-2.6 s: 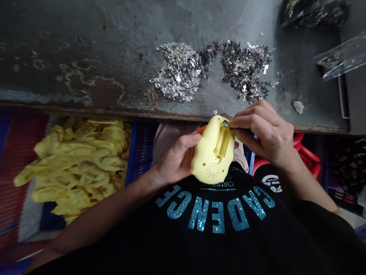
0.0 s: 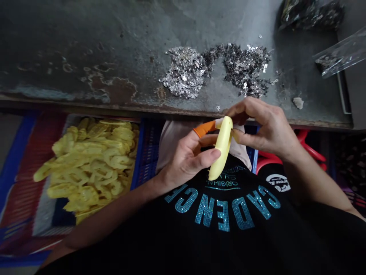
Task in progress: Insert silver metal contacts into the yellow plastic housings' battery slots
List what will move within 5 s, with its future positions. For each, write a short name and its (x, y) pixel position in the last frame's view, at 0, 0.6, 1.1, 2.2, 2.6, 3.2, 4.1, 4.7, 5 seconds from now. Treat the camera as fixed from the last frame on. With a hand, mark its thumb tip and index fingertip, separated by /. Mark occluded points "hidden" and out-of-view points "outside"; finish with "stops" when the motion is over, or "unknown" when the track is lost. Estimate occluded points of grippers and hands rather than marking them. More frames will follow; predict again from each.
yellow plastic housing: (221, 148) (220, 150) (163, 115) (193, 131) (202, 140) (206, 140) (208, 144) (202, 133) (190, 131)
small silver metal contact: (218, 108) (218, 108) (218, 108) (207, 117) (199, 122) (206, 130) hidden hidden hidden
left hand: (218, 150)/(224, 124) (195, 145)/(209, 125) (159, 140)/(160, 100) (182, 128)/(197, 110) (186, 131)/(210, 121) (194, 133)/(208, 115) (204, 145)/(204, 132) (193, 134)/(198, 139) (179, 128)/(190, 116)
right hand: (229, 130)/(227, 123) (225, 139)/(228, 127) (223, 111)/(218, 112) (218, 118)/(221, 120) (198, 129)/(210, 130) (208, 130)/(211, 132) (209, 138)/(204, 117) (207, 129)/(202, 107) (208, 99)/(204, 93)

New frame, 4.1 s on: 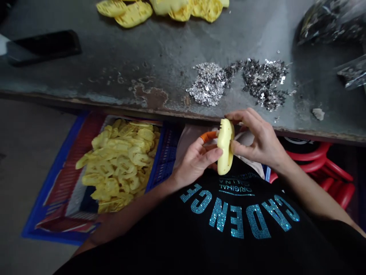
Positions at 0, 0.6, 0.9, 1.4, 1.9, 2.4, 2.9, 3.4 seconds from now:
yellow plastic housing: (225, 147) (220, 136) (210, 134) (198, 126) (200, 124) (218, 135) (221, 141) (224, 136)
small silver metal contact: hidden hidden hidden (232, 101) (229, 100) (228, 125) (226, 130) hidden
left hand: (224, 147)/(221, 136) (213, 137)/(215, 142) (202, 130)/(210, 121) (187, 122)/(200, 113) (190, 112)/(207, 114) (207, 118)/(228, 123) (213, 126)/(231, 128) (220, 139)/(220, 119)
right hand: (227, 142)/(224, 122) (225, 133)/(222, 113) (227, 106)/(224, 101) (237, 100)/(235, 104) (230, 103)/(229, 105) (230, 129)/(230, 128) (231, 134)/(230, 138) (227, 137)/(226, 111)

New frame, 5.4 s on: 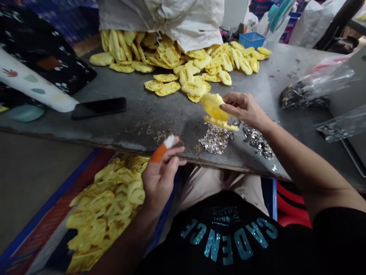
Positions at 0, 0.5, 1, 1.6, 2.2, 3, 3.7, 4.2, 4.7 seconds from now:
yellow plastic housing: (214, 106) (240, 147) (224, 176) (208, 206) (230, 189) (212, 171) (210, 172) (215, 172) (218, 170)
yellow plastic housing: (221, 124) (243, 198) (227, 173) stops
small silver metal contact: (274, 167) (274, 167) (274, 167) (272, 164) (246, 167) (218, 149) (216, 151) (220, 152) hidden
left hand: (178, 156)/(173, 140) (236, 205)/(238, 202) (243, 220)/(246, 193) (218, 204)/(219, 192) (227, 163)/(242, 170) (209, 147)/(226, 152) (206, 148)/(225, 152) (213, 149)/(225, 150) (214, 155)/(219, 151)
right hand: (218, 107)/(220, 108) (251, 148)/(246, 147) unknown

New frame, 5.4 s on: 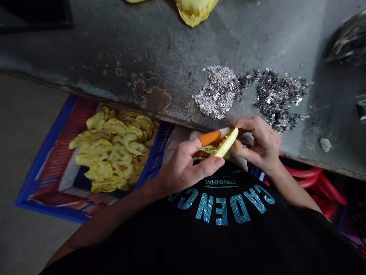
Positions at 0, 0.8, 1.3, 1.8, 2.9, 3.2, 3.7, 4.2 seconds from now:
yellow plastic housing: (224, 145) (187, 139) (191, 120) (202, 132) (217, 153) (218, 155) (217, 154) (216, 153)
small silver metal contact: hidden hidden hidden (255, 113) (226, 142) (226, 143) stops
left hand: (223, 159)/(224, 135) (193, 167)/(195, 116) (164, 96)/(207, 114) (186, 121)/(211, 119) (214, 132)/(235, 139) (215, 133)/(236, 144) (215, 137)/(234, 143) (210, 132)/(234, 140)
right hand: (231, 138)/(230, 129) (224, 136)/(221, 126) (247, 103)/(238, 101) (258, 119)/(254, 118) (232, 146)/(228, 143) (228, 149)/(227, 148) (228, 150)/(228, 152) (233, 148)/(231, 150)

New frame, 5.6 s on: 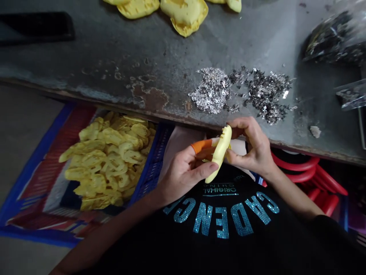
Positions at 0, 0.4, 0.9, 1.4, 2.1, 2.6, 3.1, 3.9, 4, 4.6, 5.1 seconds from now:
yellow plastic housing: (219, 154) (215, 145) (187, 129) (211, 143) (212, 144) (212, 145) (222, 122) (198, 134) (197, 135) (203, 139) (212, 148)
small silver metal contact: hidden hidden hidden hidden hidden hidden hidden hidden hidden (234, 133) (220, 136)
left hand: (216, 167)/(219, 141) (211, 151)/(213, 145) (172, 121)/(194, 119) (196, 130)/(216, 128) (199, 133)/(215, 126) (196, 132)/(218, 127) (221, 112)/(218, 100) (184, 126)/(196, 114) (180, 128)/(197, 115) (186, 132)/(206, 121) (200, 132)/(227, 133)
right hand: (223, 151)/(227, 131) (223, 142)/(224, 122) (215, 111)/(221, 115) (221, 126)/(222, 130) (211, 127)/(214, 128) (220, 128)/(219, 128) (248, 116)/(243, 116) (233, 122)/(228, 123) (235, 128)/(230, 128) (237, 133)/(235, 131) (227, 140)/(220, 138)

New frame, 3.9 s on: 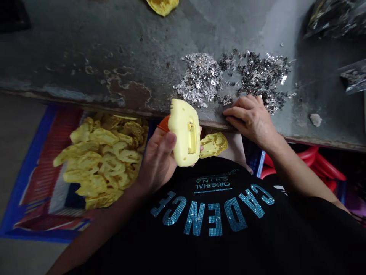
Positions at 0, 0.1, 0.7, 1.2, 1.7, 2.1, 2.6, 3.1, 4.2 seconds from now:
yellow plastic housing: (185, 133) (183, 135) (190, 138) (203, 147) (205, 148) (206, 146) (204, 145) (207, 148) (207, 149)
small silver metal contact: hidden hidden (228, 127) (207, 134) (209, 137) (207, 136) (205, 135) (210, 139) (212, 138)
left hand: (165, 127)/(182, 110) (160, 129)/(183, 111) (167, 133)/(194, 117) (186, 131)/(219, 129) (190, 132)/(217, 127) (192, 135)/(211, 122) (186, 127)/(215, 124) (193, 140)/(209, 122) (192, 137)/(216, 128)
right hand: (227, 116)/(222, 117) (229, 122)/(224, 123) (231, 127)/(229, 125) (215, 139)/(208, 136) (210, 140)/(210, 131) (206, 136)/(208, 130) (215, 137)/(207, 141) (212, 140)/(216, 141) (214, 138)/(215, 140)

